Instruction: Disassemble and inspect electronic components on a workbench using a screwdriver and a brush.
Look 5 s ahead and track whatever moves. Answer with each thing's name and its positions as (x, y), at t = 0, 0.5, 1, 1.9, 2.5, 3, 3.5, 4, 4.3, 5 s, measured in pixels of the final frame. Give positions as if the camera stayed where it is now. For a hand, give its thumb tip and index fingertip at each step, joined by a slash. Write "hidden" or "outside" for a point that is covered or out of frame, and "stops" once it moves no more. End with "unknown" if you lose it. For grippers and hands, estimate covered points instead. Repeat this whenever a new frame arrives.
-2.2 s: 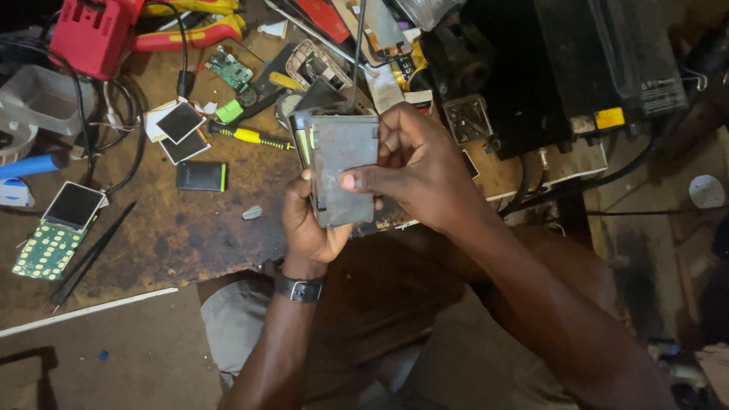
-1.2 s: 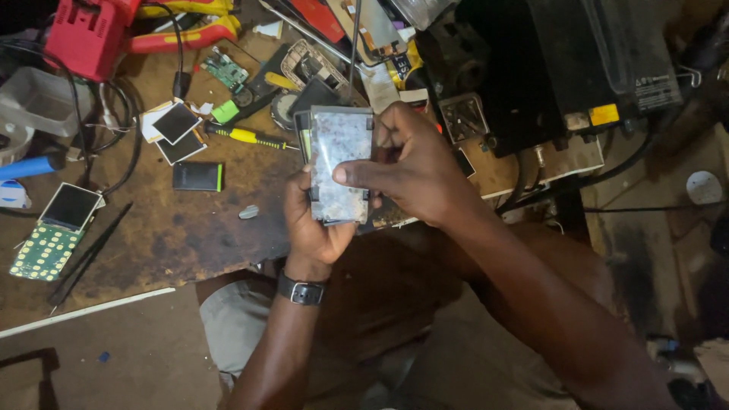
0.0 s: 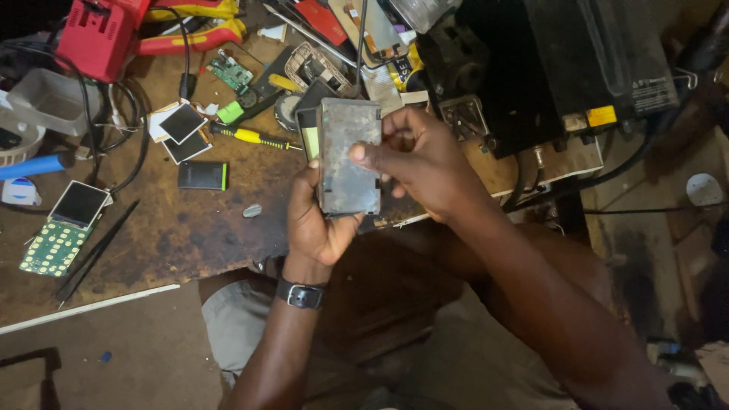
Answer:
left hand: (315, 165)/(343, 147) (326, 163)/(334, 146) (327, 160)/(319, 129) (341, 169)/(336, 137) (328, 163)/(323, 135) (317, 155)/(329, 133) (315, 164)/(331, 143) (316, 167)/(329, 145) (312, 162)/(336, 141) (306, 153)/(330, 140)
right hand: (356, 153)/(380, 143) (334, 175)/(351, 131) (333, 166)/(339, 134) (344, 150)/(378, 151) (338, 159)/(346, 121) (355, 126)/(366, 129) (356, 127)/(374, 134) (363, 125)/(366, 134) (354, 147)/(366, 103) (351, 207)/(349, 122)

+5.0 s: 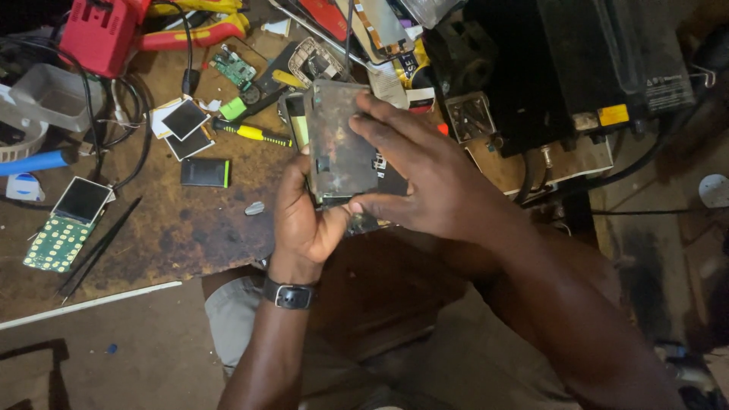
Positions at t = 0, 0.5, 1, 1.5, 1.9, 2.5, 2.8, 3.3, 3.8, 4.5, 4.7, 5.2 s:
opened grey power adapter with cable: (338, 143) (329, 138) (327, 135) (320, 128) (335, 126) (349, 132) (346, 142) (358, 160) (385, 185) (402, 200) (398, 198) (394, 196)
left hand: (309, 151)/(333, 138) (311, 147)/(330, 127) (311, 139)/(327, 120) (306, 136)/(323, 123) (329, 156)/(332, 133) (314, 163)/(293, 119) (319, 195)/(289, 122) (354, 236)/(271, 160) (278, 213)/(332, 170) (373, 249)/(310, 225) (324, 241)/(316, 203) (404, 264)/(303, 210)
right hand: (353, 207)/(352, 120) (359, 191)/(351, 125) (359, 173)/(342, 124) (363, 164)/(345, 122) (335, 163)/(368, 88) (364, 165)/(387, 78) (365, 183)/(387, 74) (383, 205)/(403, 81) (393, 222)/(401, 94) (413, 225)/(412, 111) (408, 227)/(406, 109) (398, 222)/(406, 107)

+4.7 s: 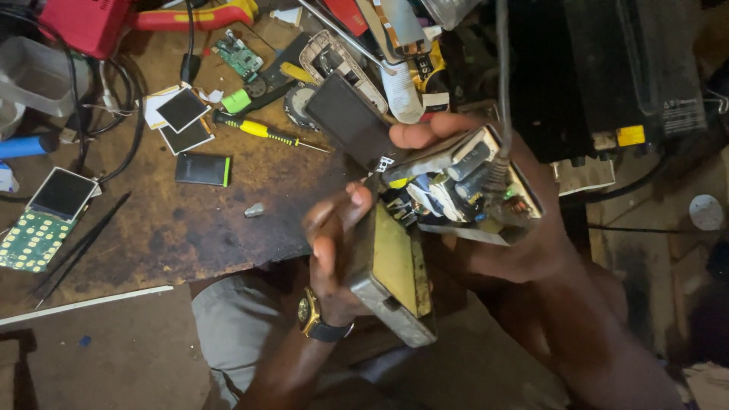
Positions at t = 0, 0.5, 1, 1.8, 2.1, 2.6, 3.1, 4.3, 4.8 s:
opened grey power adapter with cable: (426, 220) (423, 218) (414, 198) (437, 195) (441, 199) (440, 212) (436, 214) (440, 212) (446, 220)
left hand: (338, 257)/(334, 217) (422, 285)/(324, 227) (409, 269)/(328, 185) (429, 278)/(361, 199) (438, 291)/(350, 212) (426, 267)/(354, 225) (417, 263)/(354, 222) (430, 275)/(357, 221) (433, 289)/(350, 243)
right hand: (439, 254)/(447, 128) (427, 248)/(449, 126) (426, 233)/(443, 113) (436, 224)/(449, 106) (438, 221)/(455, 104) (436, 226)/(457, 117) (447, 236)/(448, 121) (444, 233)/(453, 125) (443, 239)/(463, 126)

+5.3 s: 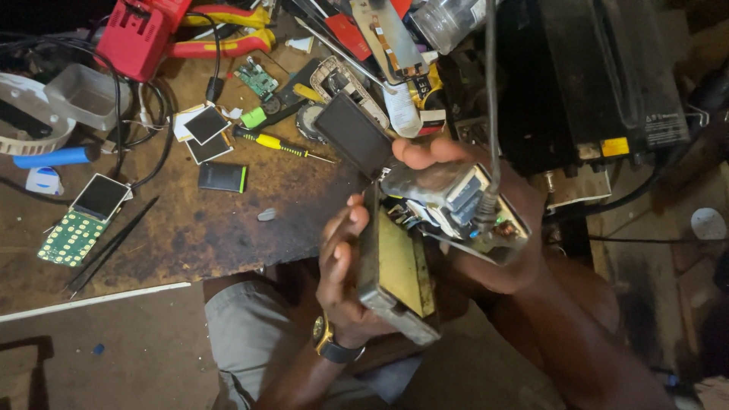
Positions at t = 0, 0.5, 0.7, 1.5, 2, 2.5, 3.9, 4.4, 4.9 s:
opened grey power adapter with cable: (431, 231) (429, 219) (431, 218) (436, 206) (429, 208) (427, 219) (399, 215) (385, 221) (385, 225)
left hand: (414, 288)/(342, 251) (423, 281)/(341, 236) (422, 271)/(345, 239) (430, 258)/(395, 262) (429, 267)/(388, 245) (414, 276)/(360, 237) (390, 258)/(329, 199) (374, 268)/(315, 213) (370, 270)/(313, 213)
right hand: (432, 238)/(444, 150) (433, 221)/(444, 139) (444, 215)/(445, 135) (461, 196)/(447, 140) (445, 211)/(443, 145) (429, 231)/(433, 153) (414, 238)/(423, 140) (398, 250)/(419, 146) (397, 255)/(412, 147)

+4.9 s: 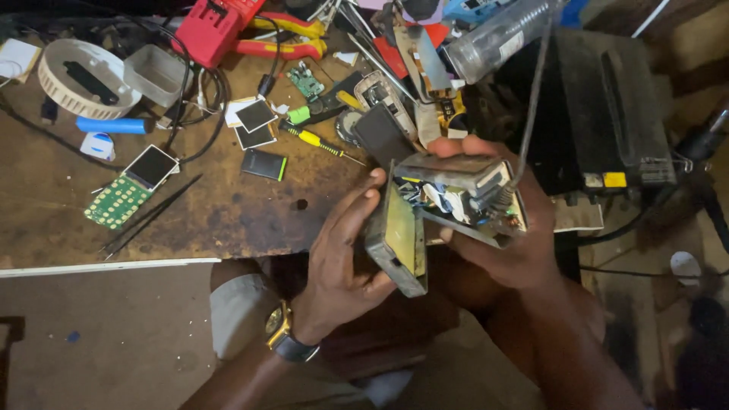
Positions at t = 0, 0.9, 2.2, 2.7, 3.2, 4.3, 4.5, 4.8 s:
left hand: (410, 253)/(374, 192) (401, 253)/(370, 182) (399, 266)/(369, 184) (398, 279)/(365, 192) (401, 271)/(379, 177) (403, 281)/(379, 183) (405, 274)/(382, 182) (407, 273)/(382, 184)

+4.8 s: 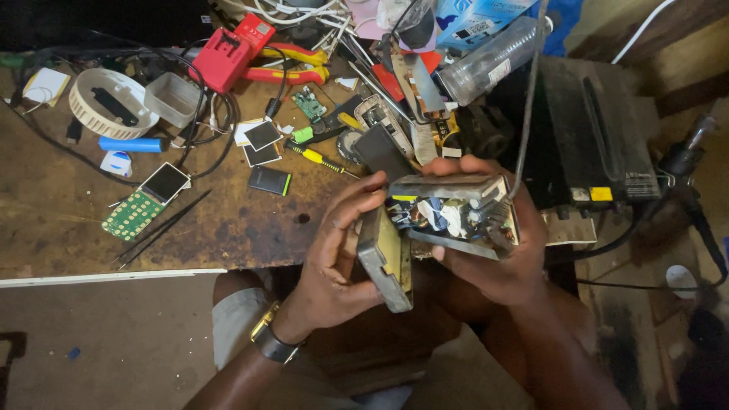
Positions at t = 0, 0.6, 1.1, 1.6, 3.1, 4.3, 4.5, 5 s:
opened grey power adapter with cable: (427, 228) (434, 228) (430, 227) (424, 230) (413, 230) (401, 220) (399, 222) (388, 217)
left hand: (401, 279)/(378, 198) (400, 284)/(383, 201) (400, 281)/(381, 198) (393, 288)/(377, 195) (395, 282)/(383, 195) (386, 264)/(381, 205) (392, 275)/(382, 204) (392, 269)/(383, 196)
right hand: (436, 252)/(469, 166) (442, 252)/(471, 164) (434, 257)/(473, 167) (437, 261)/(478, 167) (414, 270)/(432, 182) (411, 259)/(416, 176) (405, 265)/(420, 176) (395, 271)/(412, 178)

